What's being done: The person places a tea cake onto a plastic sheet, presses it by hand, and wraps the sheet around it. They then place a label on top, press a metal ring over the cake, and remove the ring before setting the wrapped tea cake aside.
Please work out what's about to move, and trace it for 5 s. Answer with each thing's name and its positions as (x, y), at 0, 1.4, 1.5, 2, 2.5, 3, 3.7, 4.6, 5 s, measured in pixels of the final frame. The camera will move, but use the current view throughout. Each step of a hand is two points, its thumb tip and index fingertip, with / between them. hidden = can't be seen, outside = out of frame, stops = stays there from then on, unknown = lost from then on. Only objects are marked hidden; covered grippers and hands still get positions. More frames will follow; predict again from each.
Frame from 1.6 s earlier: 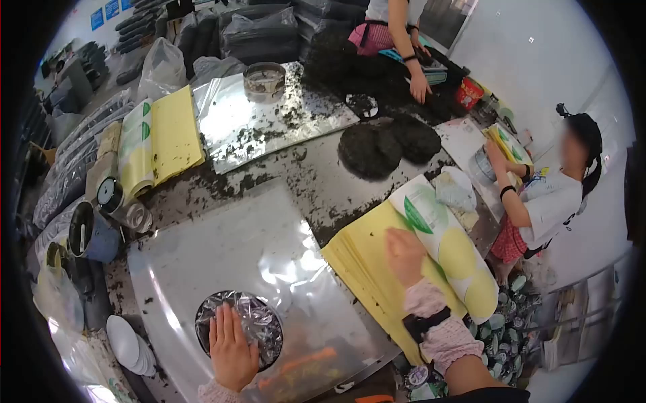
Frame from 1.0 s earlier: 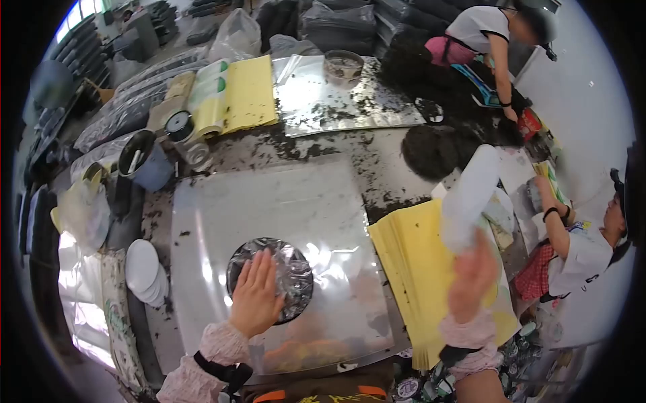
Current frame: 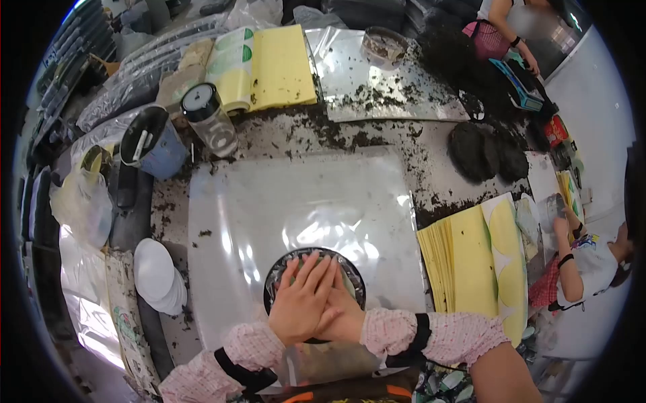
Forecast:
metal ring mold: (315, 294) (297, 341) (299, 336) (295, 337) (308, 362) (308, 284) stops
clear plastic sheet: (305, 242) (305, 242) (305, 242) (305, 254) (305, 264) (301, 266) (308, 268) stops
white paper disc: (153, 268) (153, 268) (153, 268) (153, 268) (153, 268) (153, 268) (153, 266) (267, 287) hidden
dark round tea cake: hidden hidden hidden hidden hidden hidden (477, 150) (440, 159) (308, 294)
dark round tea cake: hidden hidden hidden hidden hidden hidden (472, 163) (434, 173) (435, 167)
left hand: (340, 306)/(333, 263) (232, 365)/(230, 357) (237, 378)/(237, 373) (237, 380)/(233, 376) (233, 378)/(228, 375) (242, 378)/(243, 375) (164, 292)/(161, 291) (253, 329)/(264, 322) (296, 314)/(278, 281)
right hand: (295, 319)/(290, 275) (338, 364)/(339, 336) (336, 372)/(335, 345) (322, 368)/(333, 356) (345, 387)/(352, 379) (331, 331)/(337, 301) (481, 157)/(496, 154) (434, 188)/(440, 158) (331, 331)/(312, 309)

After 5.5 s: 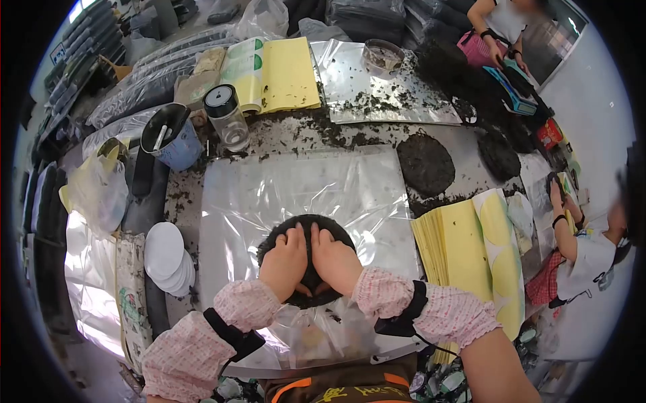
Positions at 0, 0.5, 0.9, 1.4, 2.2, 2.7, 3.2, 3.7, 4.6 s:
clear plastic sheet: (308, 252) (308, 252) (308, 252) (308, 252) (308, 252) (308, 252) (321, 253) (313, 245) (321, 263)
dark round tea cake: (308, 259) (312, 260) (312, 260) (317, 287) hidden hidden hidden hidden hidden
dark round tea cake: (425, 164) (425, 164) (425, 164) (353, 202) (312, 259) (320, 263) stops
left hand: (299, 289)/(296, 226) (309, 279)/(310, 229) (329, 276)/(324, 233) (309, 295)/(288, 249) (315, 267)/(326, 236) (304, 276)/(316, 250) (217, 266)/(211, 258) (320, 289)/(298, 260) (346, 278)/(330, 237)
right hand: (323, 275)/(318, 225) (322, 288)/(329, 242) (401, 240)/(403, 221) (381, 269)/(377, 246) (293, 297)/(291, 247) (314, 285)/(303, 261) (430, 246)/(426, 228) (331, 275)/(348, 232) (437, 245)/(443, 230)

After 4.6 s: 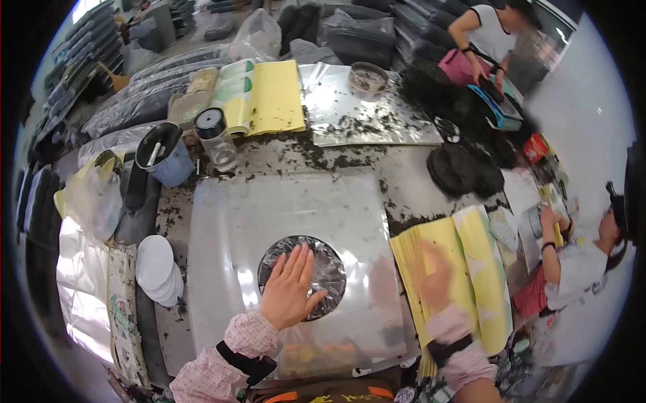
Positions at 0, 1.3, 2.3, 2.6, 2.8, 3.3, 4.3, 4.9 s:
metal ring mold: (302, 278) (302, 278) (302, 278) (302, 278) (302, 278) (301, 279) (286, 325) (283, 322)
round green label: hidden (502, 321) (301, 280) (300, 277) (302, 273) (296, 279) hidden hidden
clear plastic sheet: (293, 257) (293, 257) (293, 257) (293, 257) (293, 257) (293, 257) (293, 257) (292, 273)
right hand: (412, 261)/(418, 246) (495, 323)/(503, 321) (315, 315)/(322, 267) (287, 304)/(281, 257) (286, 301)/(276, 262) (287, 308)/(283, 264) (308, 348)/(304, 323) (306, 362)/(314, 351)

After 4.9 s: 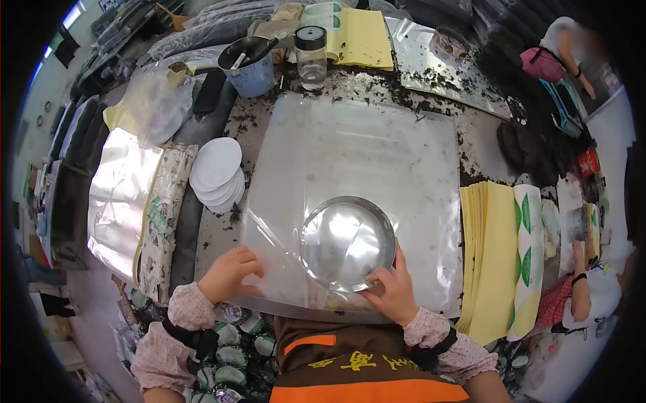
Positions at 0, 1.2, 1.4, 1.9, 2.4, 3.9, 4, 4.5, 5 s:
metal ring mold: (347, 244) (367, 193) stops
clear plastic sheet: (353, 207) (354, 200) (354, 200) (354, 200) (354, 200) (354, 200) (353, 200) (372, 188) (372, 188)
white paper disc: (216, 163) (218, 159) (224, 156) (219, 160) (384, 186) hidden hidden hidden hidden
dark round tea cake: hidden (529, 136) (520, 146) (481, 138) (486, 138) (374, 185) (375, 184) hidden hidden
dark round tea cake: hidden (523, 145) (513, 157) (476, 150) (488, 142) (488, 142) (488, 142) (388, 163) (378, 188)
left hand: (262, 286)/(260, 279) (219, 183)/(218, 178) (226, 179)/(223, 177) (217, 185)/(217, 179) (360, 216)/(377, 207) (362, 217)/(373, 167) (364, 216)/(374, 169) (334, 155)/(337, 132) (361, 189)/(371, 156)
right hand: (360, 293)/(374, 280) (526, 184)/(528, 179) (529, 159)/(539, 174) (493, 154)/(501, 154) (479, 161)/(483, 140) (440, 176)/(454, 159) (450, 180)/(452, 169) (400, 220)/(390, 193) (347, 216)/(356, 168)

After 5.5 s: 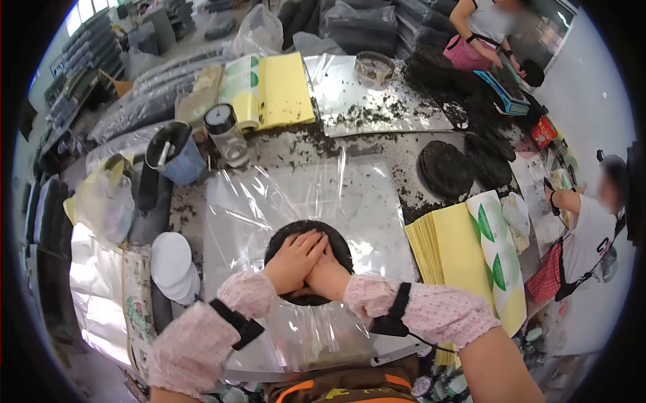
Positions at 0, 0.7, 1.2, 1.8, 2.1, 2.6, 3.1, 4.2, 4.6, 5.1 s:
metal ring mold: (308, 263) (308, 263) (308, 263) (308, 263) (308, 263) (308, 263) (308, 263) (308, 263) (342, 297) (307, 300)
round green label: (506, 269) (506, 269) (506, 269) (506, 269) (506, 269) (508, 262) (374, 265) (306, 263) (296, 267) hidden
left hand: (312, 273)/(324, 240) (249, 304)/(229, 284) (303, 280)/(289, 262) (294, 250)/(279, 234) (325, 283)/(313, 245) (331, 283)/(314, 246) (330, 283)/(319, 250) (295, 264)/(289, 240) (315, 294)/(319, 279) (236, 322)/(231, 314)
right hand: (296, 292)/(293, 260) (407, 258)/(418, 227) (317, 272)/(325, 237) (304, 271)/(300, 251) (329, 278)/(322, 260) (501, 283)/(503, 277) (377, 284)/(386, 246) (292, 299)/(284, 264) (300, 275)/(297, 248) (333, 313)/(327, 292)

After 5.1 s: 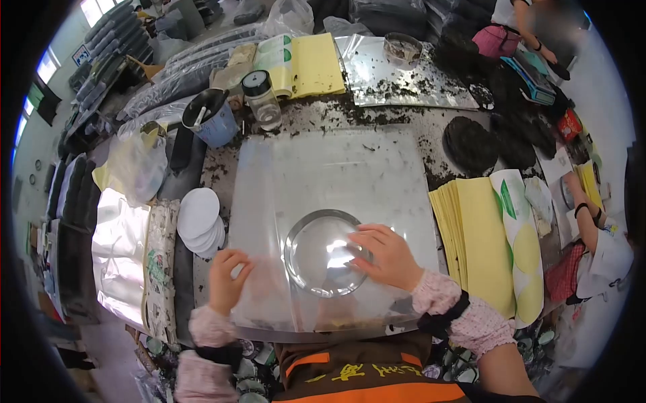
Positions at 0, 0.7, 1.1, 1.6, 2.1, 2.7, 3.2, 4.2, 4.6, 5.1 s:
metal ring mold: (328, 253) (319, 271) (277, 334) (332, 223) (332, 223) (332, 223) (332, 223) hidden hidden hidden
white paper disc: (198, 213) (198, 213) (198, 213) (198, 210) (268, 199) hidden hidden hidden hidden hidden
dark round tea cake: (470, 142) (470, 142) (470, 142) (470, 142) (468, 140) (326, 214) (332, 224) hidden hidden hidden
dark round tea cake: hidden hidden hidden (465, 147) (465, 147) (465, 147) (465, 147) (345, 184) (340, 211) (333, 215)
left hand: (255, 271)/(251, 263) (251, 324)/(248, 315) (233, 294)/(236, 291) (208, 228)/(205, 222) (265, 225)/(267, 217) (328, 259)/(312, 194) (328, 252)/(328, 201) (299, 197)/(294, 175) (313, 213)/(315, 188) (322, 220)/(331, 195)
right hand: (353, 264)/(349, 241) (344, 313)/(353, 299) (322, 344)/(311, 326) (405, 329)/(395, 324) (457, 144)/(471, 129) (340, 261)/(335, 199) (341, 235)/(340, 197) (369, 226)/(358, 200) (315, 247)/(316, 201) (331, 240)/(331, 209)

